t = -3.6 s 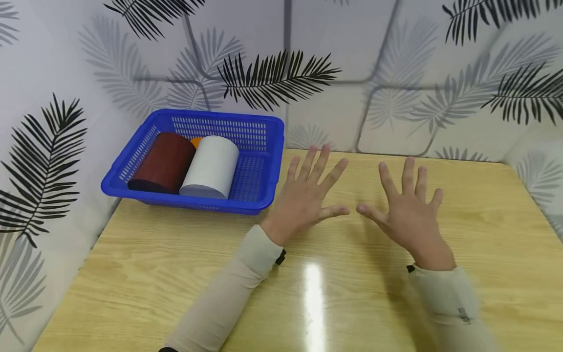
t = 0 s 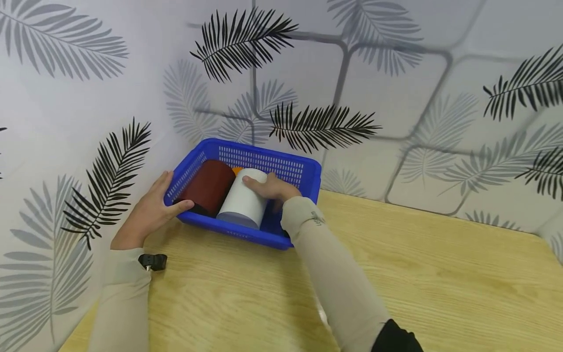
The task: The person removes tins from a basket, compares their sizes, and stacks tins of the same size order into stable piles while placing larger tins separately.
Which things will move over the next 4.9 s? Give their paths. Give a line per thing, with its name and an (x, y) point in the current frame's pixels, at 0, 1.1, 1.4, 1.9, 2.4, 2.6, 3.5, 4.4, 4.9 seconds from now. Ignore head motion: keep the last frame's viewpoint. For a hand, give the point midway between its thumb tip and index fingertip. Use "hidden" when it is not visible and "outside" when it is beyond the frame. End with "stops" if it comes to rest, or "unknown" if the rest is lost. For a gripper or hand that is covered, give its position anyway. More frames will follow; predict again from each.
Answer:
large white tin: (244, 199) (253, 197) (253, 192) (251, 184) (255, 174) (259, 169) (273, 177) (303, 204) (326, 210)
right hand: (262, 177) (259, 173) (258, 171) (260, 161) (265, 151) (269, 147) (286, 150) (311, 196) (332, 208)

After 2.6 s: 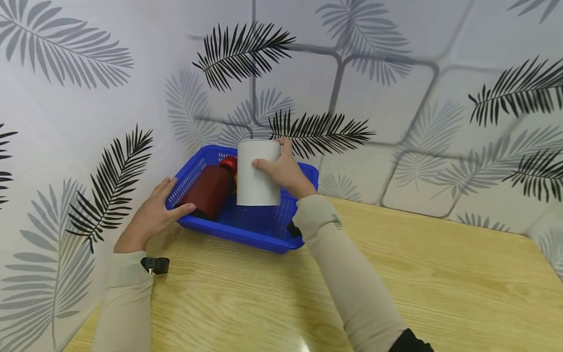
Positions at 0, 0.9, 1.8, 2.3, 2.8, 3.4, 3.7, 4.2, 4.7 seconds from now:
large white tin: (259, 173) (274, 180) (306, 205) (329, 210) (363, 221) (399, 229) (409, 230) (413, 227) (414, 226)
right hand: (267, 152) (284, 154) (309, 197) (329, 209) (365, 220) (398, 222) (407, 224) (416, 216) (426, 220)

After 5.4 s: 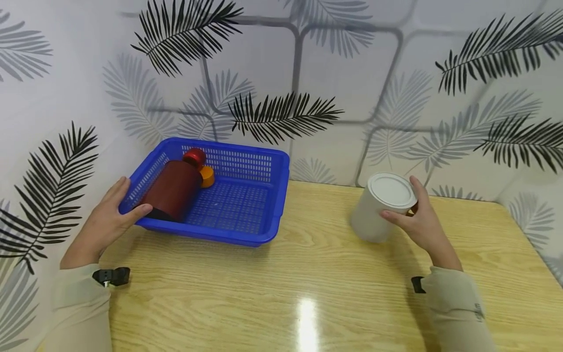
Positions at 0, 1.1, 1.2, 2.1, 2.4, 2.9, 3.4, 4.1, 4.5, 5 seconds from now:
large white tin: (383, 207) (396, 201) (396, 201) (372, 206) stops
right hand: (391, 192) (406, 185) (408, 184) (327, 118) (272, 112) (213, 132) (202, 166) (201, 170) (200, 171) (195, 171)

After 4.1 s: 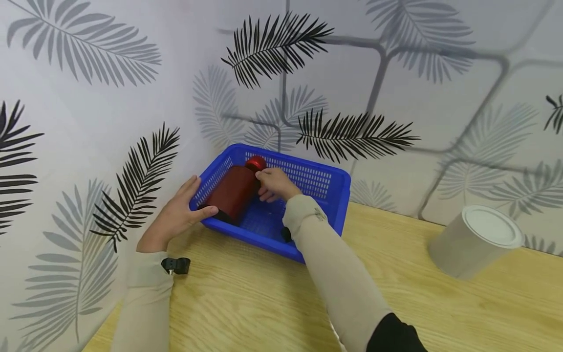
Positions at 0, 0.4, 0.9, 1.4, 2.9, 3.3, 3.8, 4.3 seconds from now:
large dark red tin: (233, 194) (233, 194) (231, 193) (229, 192) (226, 189) (226, 188) (229, 183) (250, 151)
right hand: (259, 176) (258, 177) (254, 177) (250, 177) (242, 171) (240, 172) (241, 166) (270, 137)

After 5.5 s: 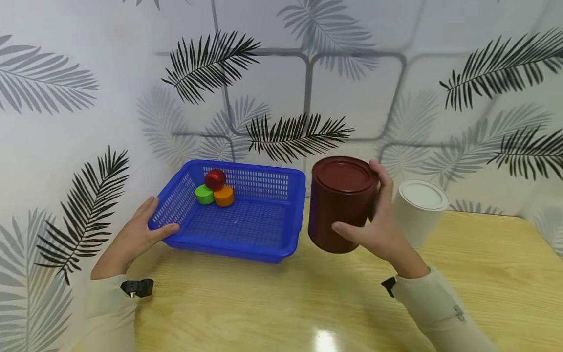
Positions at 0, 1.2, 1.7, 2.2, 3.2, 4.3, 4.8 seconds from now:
large dark red tin: (342, 203) (433, 260) (441, 267) (446, 268) (423, 264) stops
right hand: (346, 192) (436, 253) (441, 258) (448, 260) (467, 225) (299, 175) (239, 149)

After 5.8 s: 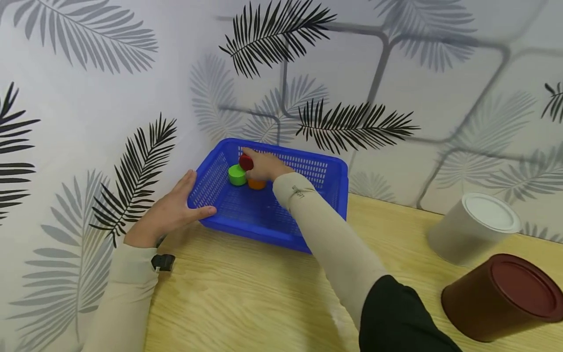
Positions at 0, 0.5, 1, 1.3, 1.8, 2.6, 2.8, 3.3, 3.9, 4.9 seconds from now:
small red tin: (246, 162) (250, 159) (260, 150) (269, 141) (293, 132) (336, 142) (354, 155) (392, 199) (381, 211) (373, 220)
right hand: (248, 163) (249, 160) (262, 149) (268, 146) (288, 134) (325, 147) (341, 159) (377, 192) (375, 206) (369, 218)

